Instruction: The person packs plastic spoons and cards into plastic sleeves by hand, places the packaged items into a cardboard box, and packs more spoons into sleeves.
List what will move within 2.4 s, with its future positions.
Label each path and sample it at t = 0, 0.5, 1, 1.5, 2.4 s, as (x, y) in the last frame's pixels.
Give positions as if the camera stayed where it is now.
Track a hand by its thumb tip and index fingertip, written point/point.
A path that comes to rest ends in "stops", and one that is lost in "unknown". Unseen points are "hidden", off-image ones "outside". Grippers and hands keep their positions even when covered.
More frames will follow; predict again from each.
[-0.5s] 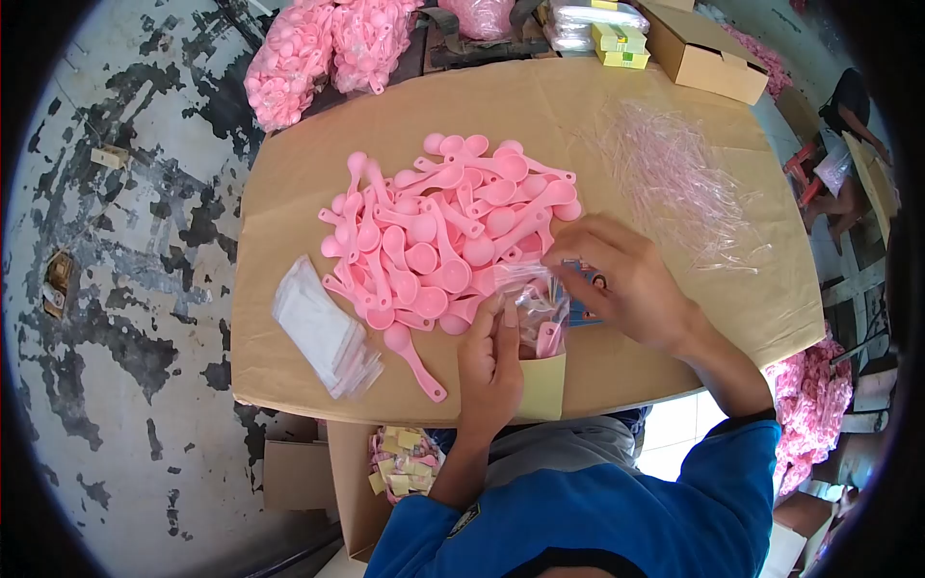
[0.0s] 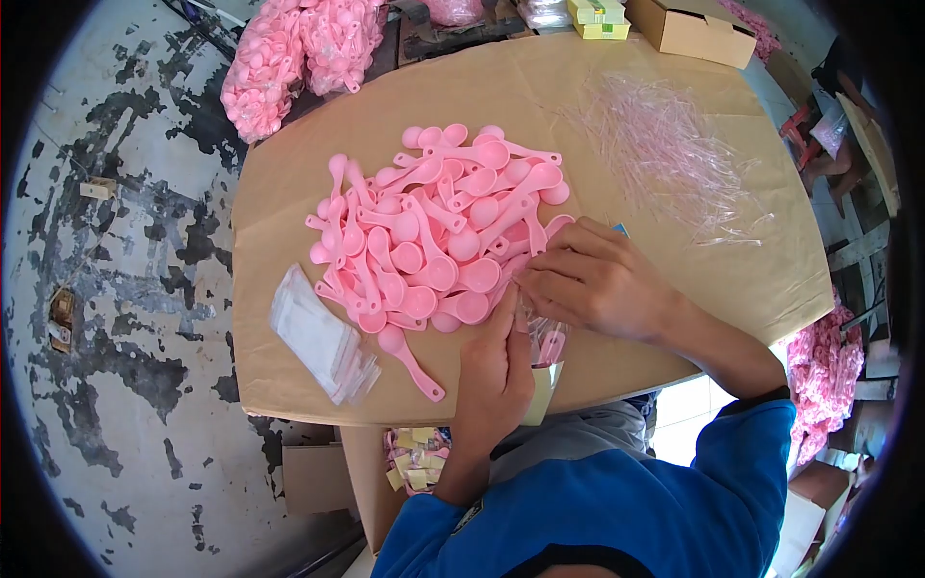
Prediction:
clear sleeve with pink spoon and yellow card: (541, 354) (516, 348) (505, 332) (501, 337) (516, 346)
left hand: (519, 324)/(511, 278) (469, 315)/(486, 289) (453, 300)/(465, 273) (459, 298)/(475, 270) (477, 333)/(488, 325)
right hand: (542, 302)/(536, 277) (703, 232)/(694, 229) (520, 311)/(511, 294) (522, 308)/(508, 295) (563, 303)/(543, 319)

